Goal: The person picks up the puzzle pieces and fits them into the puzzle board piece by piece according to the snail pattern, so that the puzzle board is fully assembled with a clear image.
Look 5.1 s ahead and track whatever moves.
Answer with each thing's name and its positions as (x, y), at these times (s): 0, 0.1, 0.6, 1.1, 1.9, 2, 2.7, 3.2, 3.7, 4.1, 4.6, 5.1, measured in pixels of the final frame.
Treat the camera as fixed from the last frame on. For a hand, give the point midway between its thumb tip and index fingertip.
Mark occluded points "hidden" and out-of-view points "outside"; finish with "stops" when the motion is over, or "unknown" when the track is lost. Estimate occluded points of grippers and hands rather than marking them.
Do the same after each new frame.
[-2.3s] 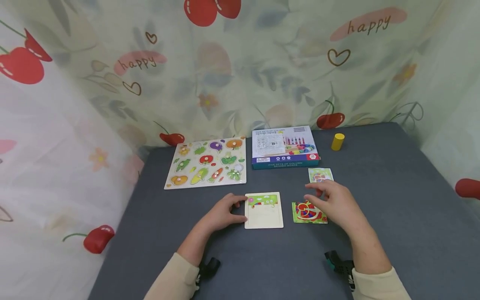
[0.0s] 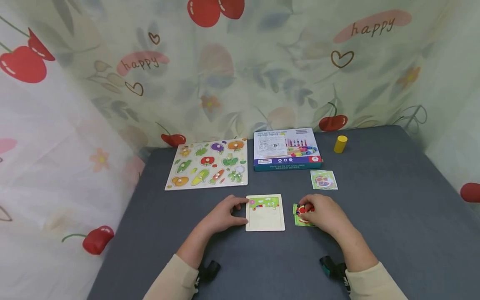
green-edged jigsaw piece with red shell arc: (300, 209) (300, 210) (299, 213) (298, 213) (298, 198) (297, 196) (282, 190) (263, 197) (258, 205) (257, 209) stops
right hand: (298, 209) (298, 210) (297, 212) (296, 213) (296, 198) (295, 196) (280, 191) (263, 199) (254, 205) (255, 209) stops

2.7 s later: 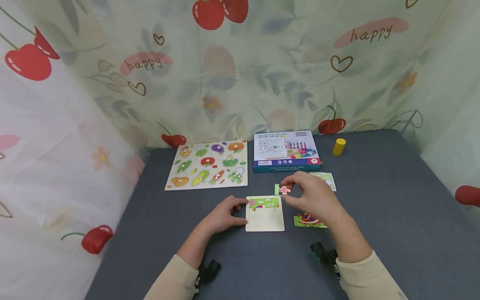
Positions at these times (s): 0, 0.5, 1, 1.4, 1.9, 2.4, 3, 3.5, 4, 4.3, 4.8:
green-edged jigsaw piece with red shell arc: (282, 190) (264, 197) (259, 205) (257, 209) (257, 211) stops
right hand: (280, 191) (263, 199) (255, 205) (255, 210) (254, 211) (254, 210) (255, 211) (254, 211) (253, 211) (254, 208) (260, 202)

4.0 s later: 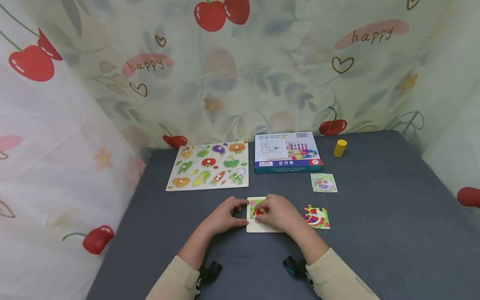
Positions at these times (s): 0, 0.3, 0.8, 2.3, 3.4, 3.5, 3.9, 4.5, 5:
right hand: (254, 212) (255, 209) (261, 203) (300, 195) (306, 209) (306, 210) (306, 209) (309, 209) (308, 203)

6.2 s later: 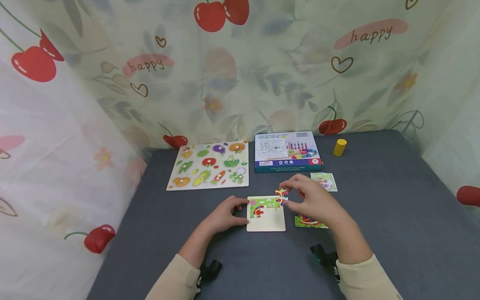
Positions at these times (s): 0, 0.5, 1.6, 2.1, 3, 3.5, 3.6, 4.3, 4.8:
red jigsaw piece with yellow shell stripes: (282, 197) (268, 205) (266, 211) stops
right hand: (281, 194) (267, 202) (265, 212) (262, 212) (265, 207) (274, 199) (275, 197) (299, 192) (310, 198)

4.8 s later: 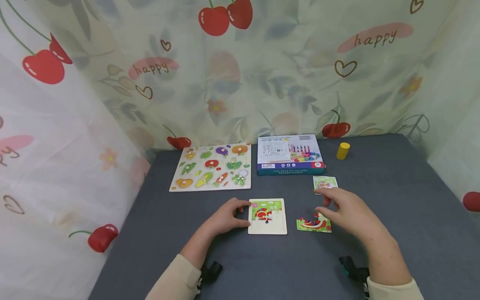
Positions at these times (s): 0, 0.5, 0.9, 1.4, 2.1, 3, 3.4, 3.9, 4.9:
green and white jigsaw piece with red tab: (323, 215) (323, 215) (323, 215) (324, 214) (321, 216) (324, 204) (321, 198) (307, 192) (279, 202)
right hand: (311, 201) (318, 212) (321, 216) (322, 216) (320, 215) (323, 206) (319, 199) (307, 193) (280, 200)

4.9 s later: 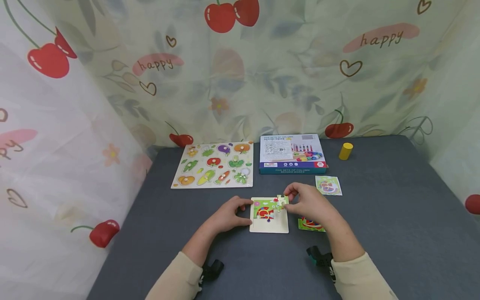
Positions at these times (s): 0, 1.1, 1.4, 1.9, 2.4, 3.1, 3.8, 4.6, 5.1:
green and white jigsaw piece with red tab: (282, 201) (279, 213) stops
right hand: (283, 199) (279, 213) (274, 211) (272, 212) (273, 212) (275, 206) (283, 202) (299, 212) (303, 226)

